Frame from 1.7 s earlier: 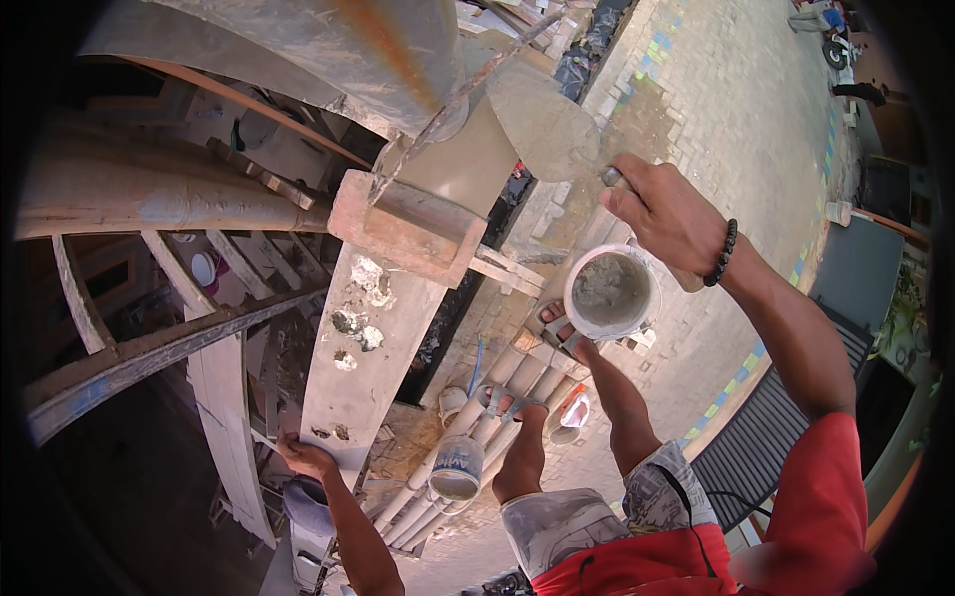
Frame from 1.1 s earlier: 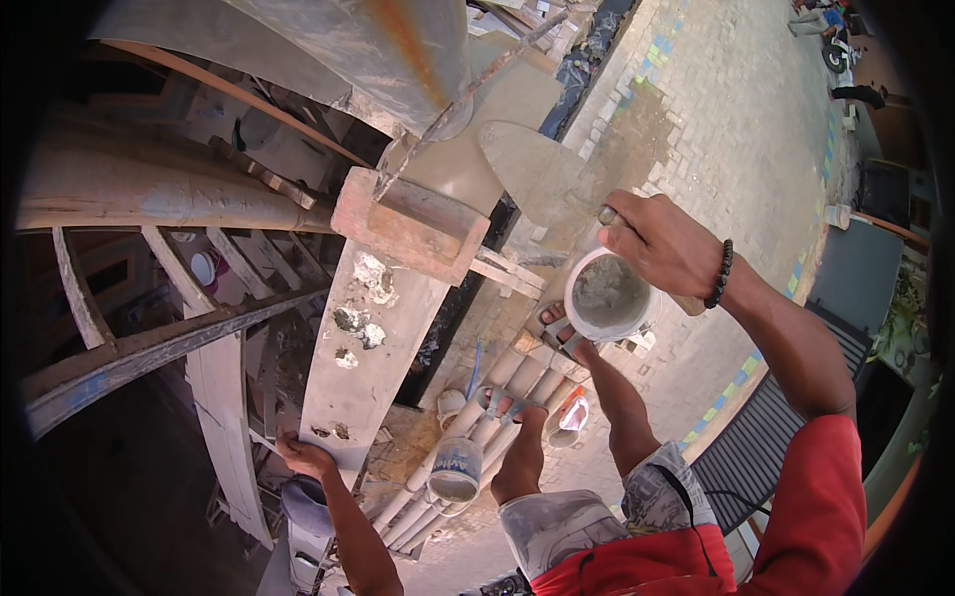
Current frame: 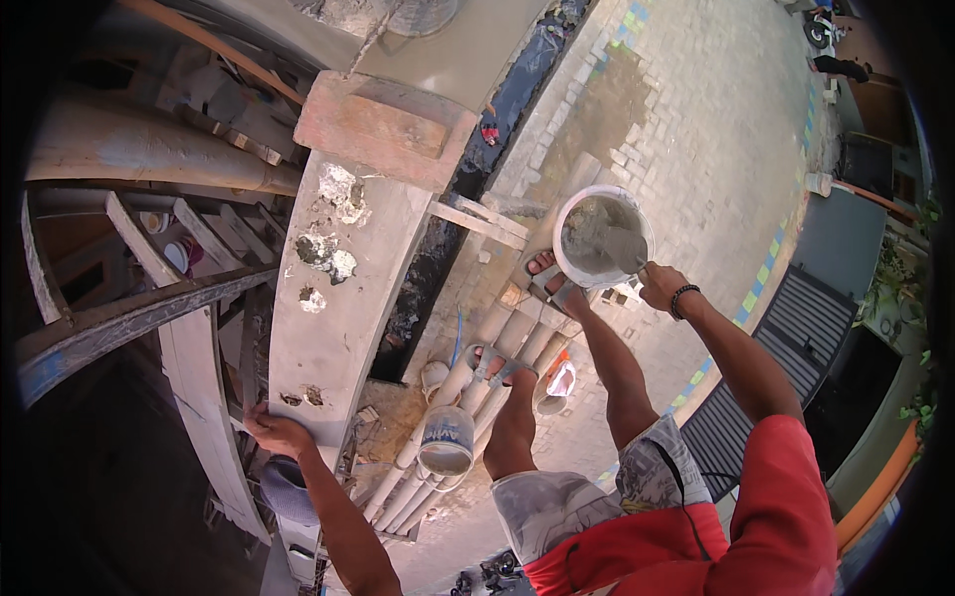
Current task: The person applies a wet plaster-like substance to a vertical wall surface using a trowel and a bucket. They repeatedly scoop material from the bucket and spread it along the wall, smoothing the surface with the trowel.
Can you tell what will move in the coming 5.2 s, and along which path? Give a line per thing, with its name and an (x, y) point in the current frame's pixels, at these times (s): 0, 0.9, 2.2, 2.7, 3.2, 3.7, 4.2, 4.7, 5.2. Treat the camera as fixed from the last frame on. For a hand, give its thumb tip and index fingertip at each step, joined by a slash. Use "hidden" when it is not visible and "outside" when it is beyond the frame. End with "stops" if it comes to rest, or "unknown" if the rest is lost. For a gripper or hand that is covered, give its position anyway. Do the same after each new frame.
rectangular wooden plastering float: (385, 130) (385, 130) (564, 129) (523, 74) (526, 87) (554, 112) (517, 155) (580, 37) (529, 59)
right hand: (647, 287)/(649, 275) (501, 183)/(466, 135) (561, 131)/(590, 104) (526, 70)/(557, 49) (528, 90)/(555, 70) (564, 108)/(579, 91) (531, 147)/(547, 122) (625, 56)/(617, 9) (585, 86)/(561, 30)

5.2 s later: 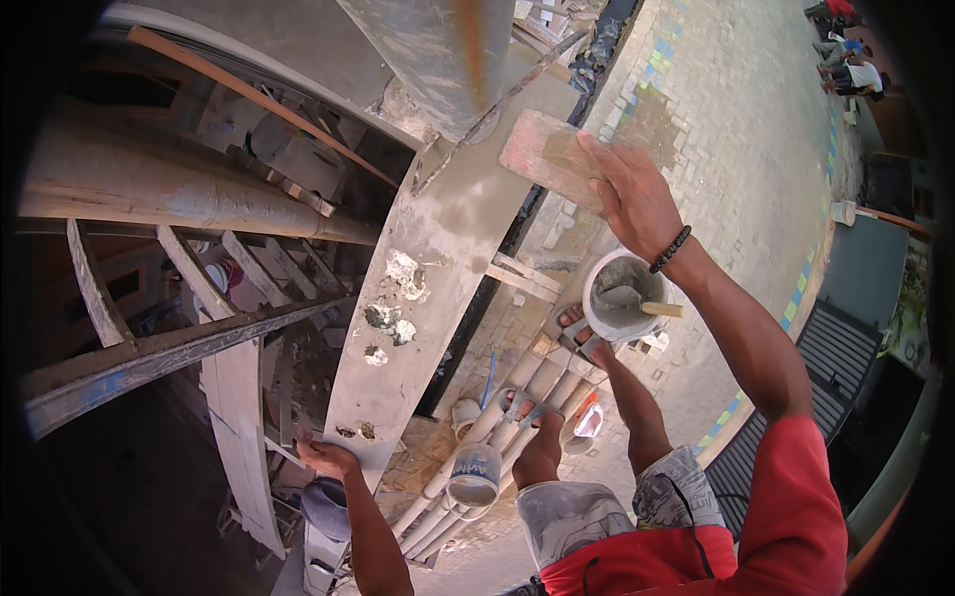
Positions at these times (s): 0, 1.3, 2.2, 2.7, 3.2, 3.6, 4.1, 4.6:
rectangular wooden plastering float: (561, 161) (564, 117) (577, 138) (581, 142) (563, 151) (566, 121) (558, 129) (583, 143)
right hand: (607, 186)/(588, 137) (605, 133)/(584, 88) (625, 157)/(607, 108) (624, 166)/(610, 118) (609, 174)/(590, 128) (615, 138)/(593, 94) (601, 137)/(572, 97) (623, 169)/(611, 121)

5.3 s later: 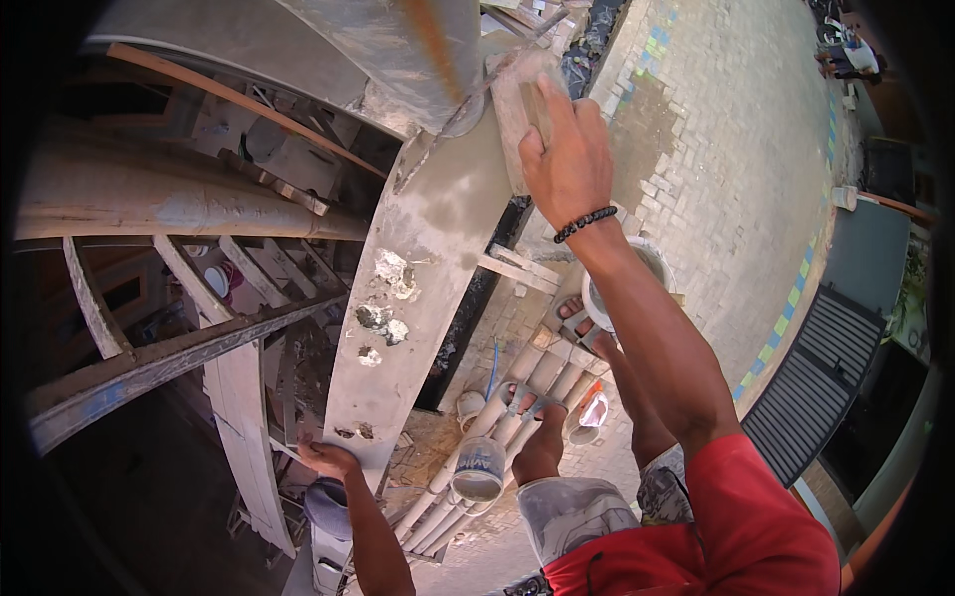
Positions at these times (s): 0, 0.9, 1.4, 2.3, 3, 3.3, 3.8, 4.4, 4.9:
rectangular wooden plastering float: (530, 119) (542, 123) (555, 129) (534, 170) (540, 202) (538, 148) (534, 149) (520, 202) (539, 176)
right hand: (540, 135)/(546, 82) (555, 147)/(559, 93) (565, 149)/(570, 95) (549, 200)/(539, 146) (559, 232)/(552, 175) (553, 171)/(547, 119) (550, 174)/(544, 117) (540, 238)/(531, 179) (556, 208)/(548, 157)

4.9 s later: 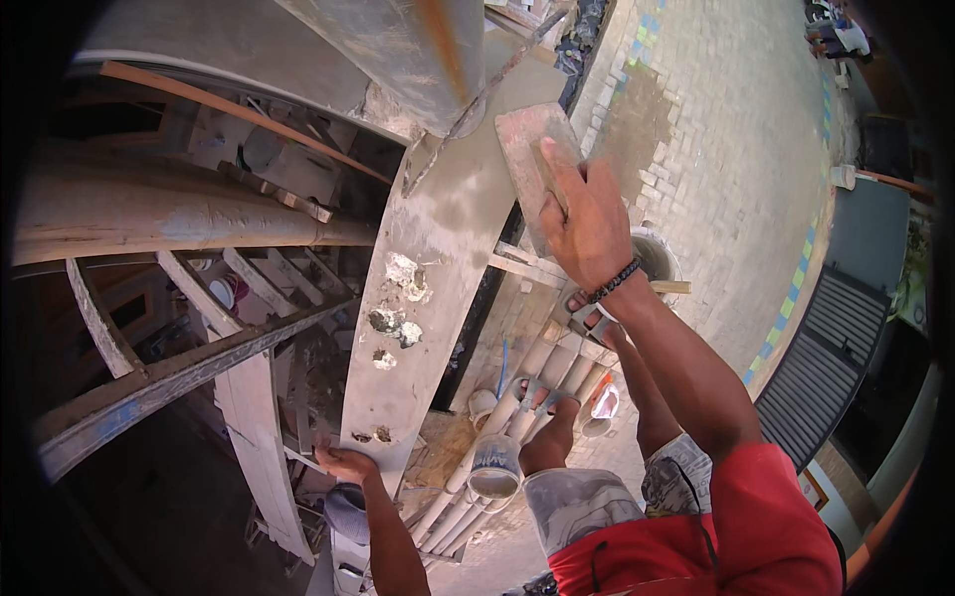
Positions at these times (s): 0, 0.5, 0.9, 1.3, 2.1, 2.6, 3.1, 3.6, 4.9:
rectangular wooden plastering float: (543, 171) (540, 163) (573, 142) (524, 109) (621, 25) (489, 20) (477, 12) (475, 21) (459, 16)
right hand: (561, 203)/(550, 152) (559, 193)/(546, 139) (588, 174)/(590, 119) (533, 130)/(532, 83) (643, 21)/outside outside (524, 54)/(485, 56) outside outside

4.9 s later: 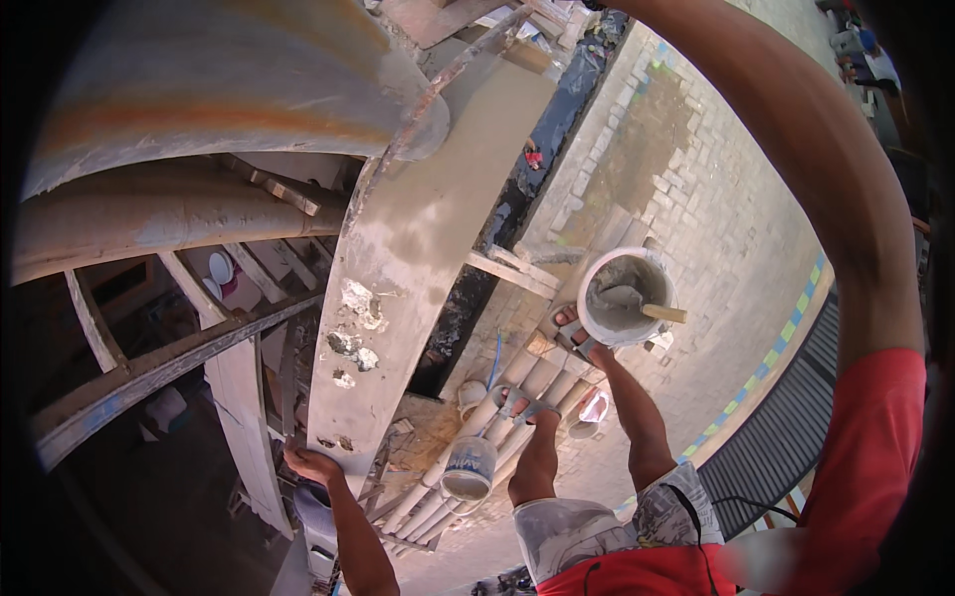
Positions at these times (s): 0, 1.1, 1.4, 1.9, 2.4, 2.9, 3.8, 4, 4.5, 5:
rectangular wooden plastering float: (436, 12) (588, 115) (631, 157) (524, 135) (512, 210) (507, 183) (458, 245) (488, 239) (470, 234) (580, 205)
right hand: outside outside (667, 197)/(676, 127) (528, 155)/(563, 97) (523, 233)/(556, 179) (513, 209)/(547, 155) (482, 283)/(497, 224) (505, 277)/(521, 217) (508, 266)/(492, 204) (585, 213)/(620, 173)

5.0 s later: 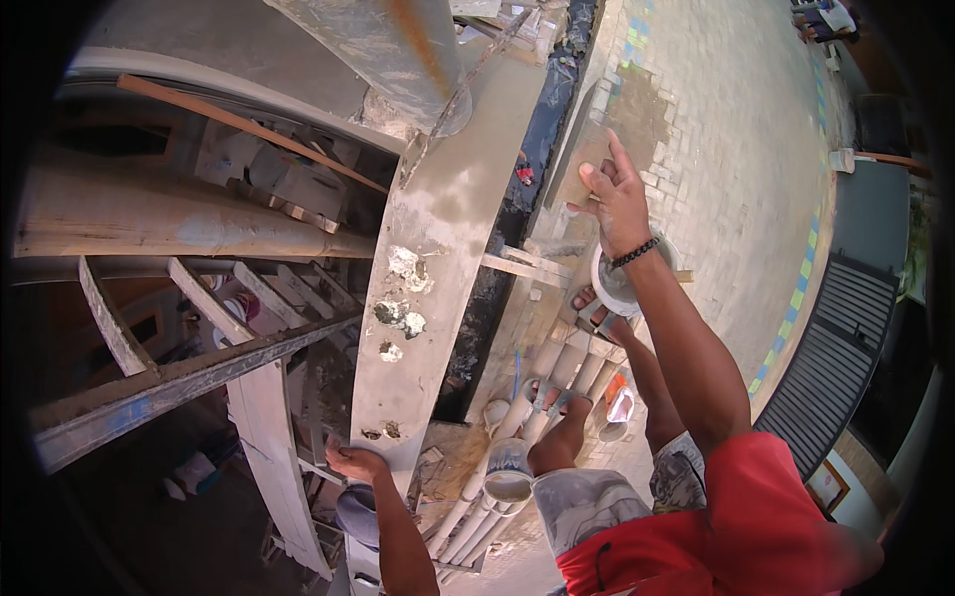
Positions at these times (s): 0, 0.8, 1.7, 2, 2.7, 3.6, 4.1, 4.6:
rectangular wooden plastering float: (579, 165) (552, 165) (583, 217) (662, 254) (617, 290) (585, 172) (561, 150) (560, 166)
left hand: (339, 448)/(333, 438) (338, 451)/(335, 441) (337, 451)/(330, 441) (333, 453)/(330, 443) (319, 457)/(316, 447) (333, 456)/(329, 450) stops
right hand: (584, 166)/(606, 138) (552, 170)/(572, 145) (588, 218)/(603, 188) (680, 245)/(669, 240) (630, 283)/(623, 284) (605, 190)/(598, 158) (562, 154)/(568, 126) (559, 171)/(569, 145)

